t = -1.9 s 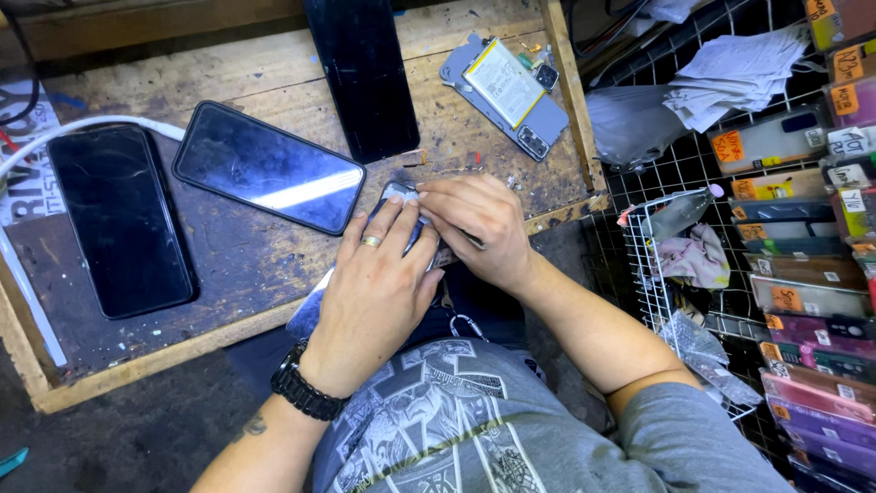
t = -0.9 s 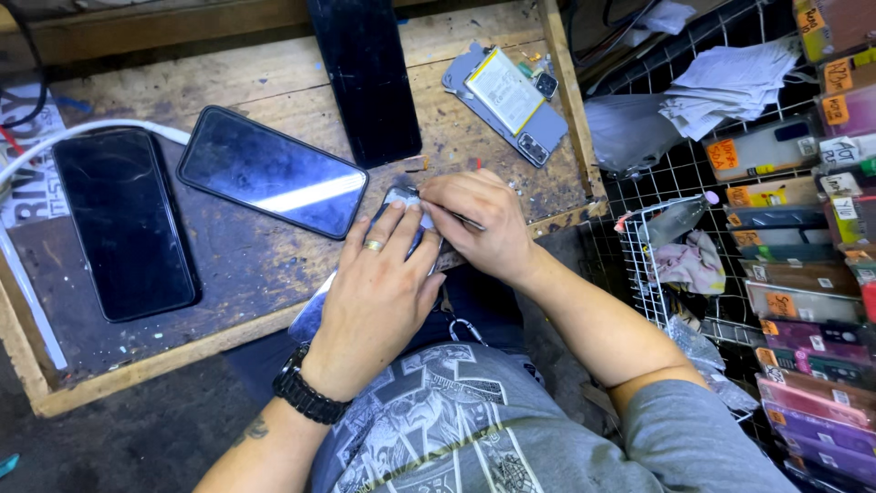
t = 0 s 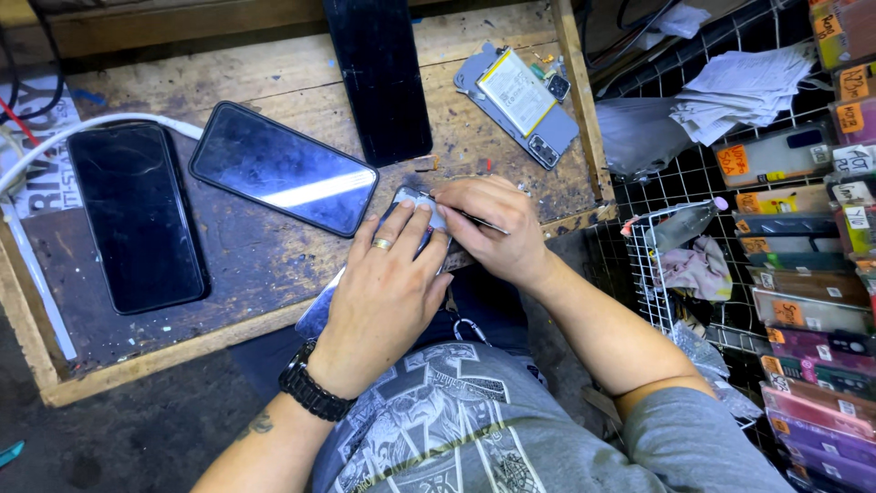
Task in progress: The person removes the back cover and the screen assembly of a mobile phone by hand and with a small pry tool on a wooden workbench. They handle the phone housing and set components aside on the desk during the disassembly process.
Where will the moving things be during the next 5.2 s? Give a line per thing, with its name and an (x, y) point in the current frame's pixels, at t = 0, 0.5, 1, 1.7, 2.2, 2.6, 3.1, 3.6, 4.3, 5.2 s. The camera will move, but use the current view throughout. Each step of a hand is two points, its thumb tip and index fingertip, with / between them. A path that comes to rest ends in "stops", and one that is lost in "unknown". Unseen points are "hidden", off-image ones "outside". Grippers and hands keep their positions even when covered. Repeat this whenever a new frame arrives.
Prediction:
thin black metal pry tool: (474, 218) (474, 219) (467, 218) (467, 222) (464, 224) (457, 232) (457, 223) (485, 240) (468, 244) (472, 250)
left hand: (446, 280)/(442, 228) (449, 283)/(444, 229) (447, 282)/(442, 231) (445, 282)/(441, 235) (445, 285)/(442, 236) (445, 286)/(438, 241) (443, 288)/(439, 245) (440, 307)/(446, 263) (433, 297)/(441, 263) (435, 288)/(435, 252)
right hand: (443, 211)/(441, 200) (448, 214)/(446, 203) (438, 211)/(436, 200) (440, 211)/(441, 201) (434, 213)/(436, 204) (430, 217)/(430, 207) (429, 215)/(429, 202) (458, 230)/(460, 218) (442, 227)/(444, 219) (446, 234)/(442, 223)

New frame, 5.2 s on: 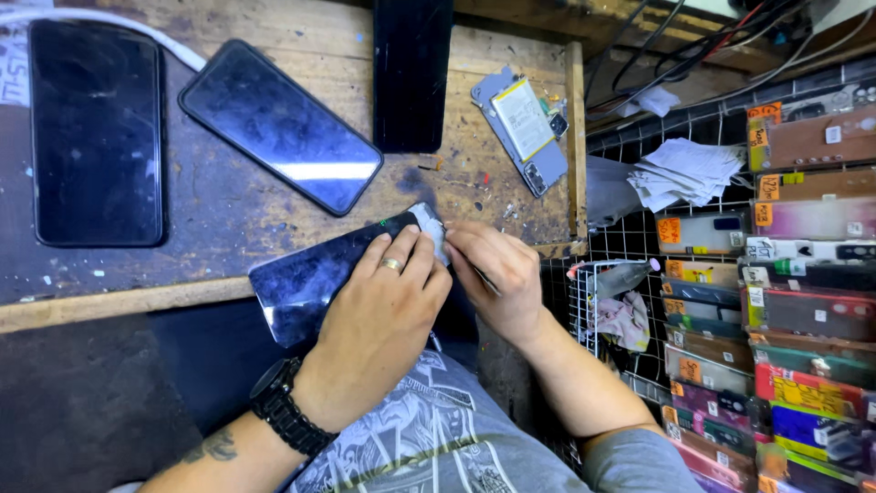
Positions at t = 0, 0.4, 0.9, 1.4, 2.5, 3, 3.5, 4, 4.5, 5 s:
thin black metal pry tool: (471, 266) (466, 260) (471, 274) (468, 272) (467, 271) (474, 286) (467, 276) (511, 227) (521, 218) (515, 247)
right hand: (447, 243)/(449, 232) (458, 248)/(446, 220) (455, 257)/(447, 231) (459, 263)/(444, 229) (455, 260)/(442, 226) (455, 265)/(440, 236) (454, 258)/(442, 232) (481, 221)/(476, 204) (492, 214)/(484, 200) (490, 253)/(478, 251)

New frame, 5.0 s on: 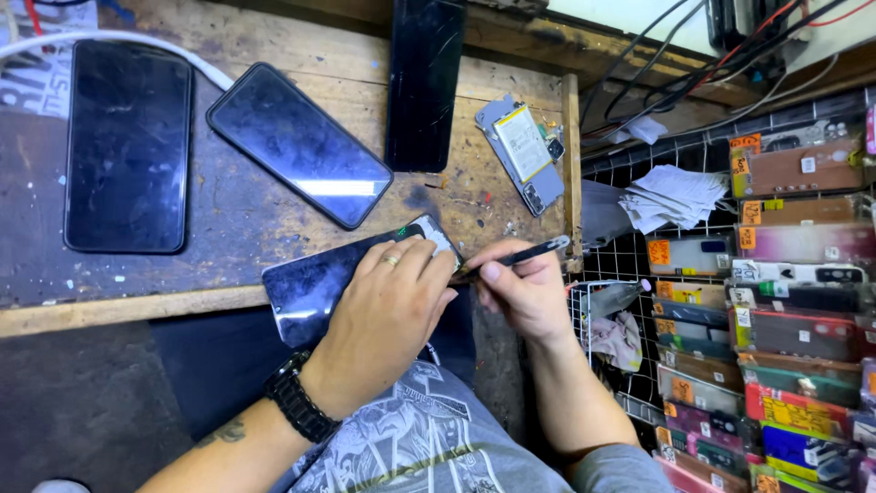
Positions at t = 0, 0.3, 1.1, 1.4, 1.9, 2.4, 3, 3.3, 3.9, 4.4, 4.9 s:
black phone screen panel: (348, 285) (356, 271) (359, 275) (357, 276) (358, 276) (358, 275) (357, 276) (357, 278) (381, 292) (372, 290) (361, 289)
silver phone housing frame: (372, 275) (385, 264) (386, 268) (385, 269) (385, 268) (385, 268) (384, 268) (386, 271) (397, 279) (397, 270) (391, 267)
thin black metal pry tool: (512, 259) (549, 246) (495, 247) (494, 246) (485, 237) (488, 240) (481, 236) (485, 237) (494, 286) (480, 325) (508, 283)
left hand: (449, 296)/(447, 264) (445, 303)/(440, 295) (434, 306)/(423, 246) (434, 306)/(423, 246) (433, 307)/(424, 248) (433, 307)/(424, 247) (431, 307)/(423, 248) (433, 313)/(423, 249) (440, 316)/(439, 263) (417, 308)/(429, 259) (415, 310)/(418, 255)
right hand: (488, 264)/(477, 261) (530, 252)/(516, 254) (472, 235)/(469, 230) (470, 233)/(468, 228) (461, 225)/(461, 220) (462, 228)/(461, 223) (457, 225)/(455, 219) (459, 229)/(455, 219) (472, 277)/(477, 258) (460, 307)/(468, 285) (486, 274)/(489, 255)

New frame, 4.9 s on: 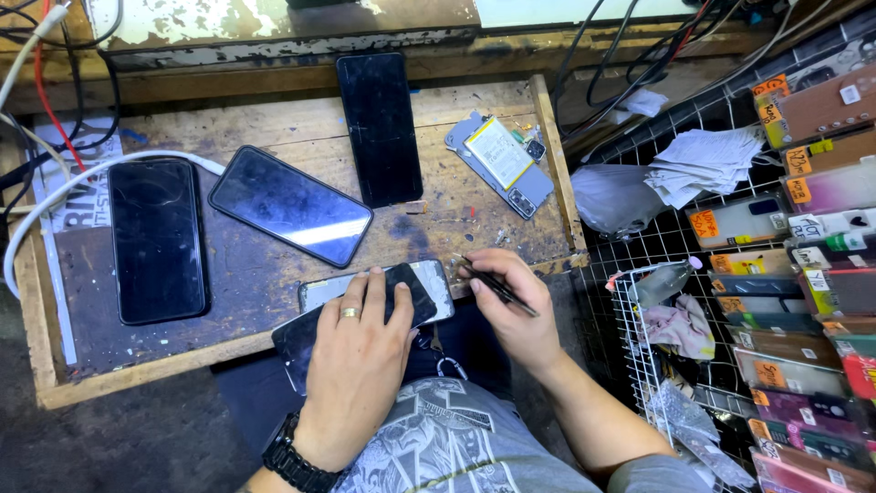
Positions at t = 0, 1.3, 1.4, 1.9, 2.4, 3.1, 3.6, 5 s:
thin black metal pry tool: (498, 289) (485, 263) (484, 264) (489, 265) stops
right hand: (476, 284)/(473, 266) (459, 266)/(461, 256) (460, 266)/(463, 257) (462, 266)/(468, 259) (460, 264)/(466, 260) (461, 267)/(467, 260) (468, 262)/(477, 254) (465, 261)/(475, 257)

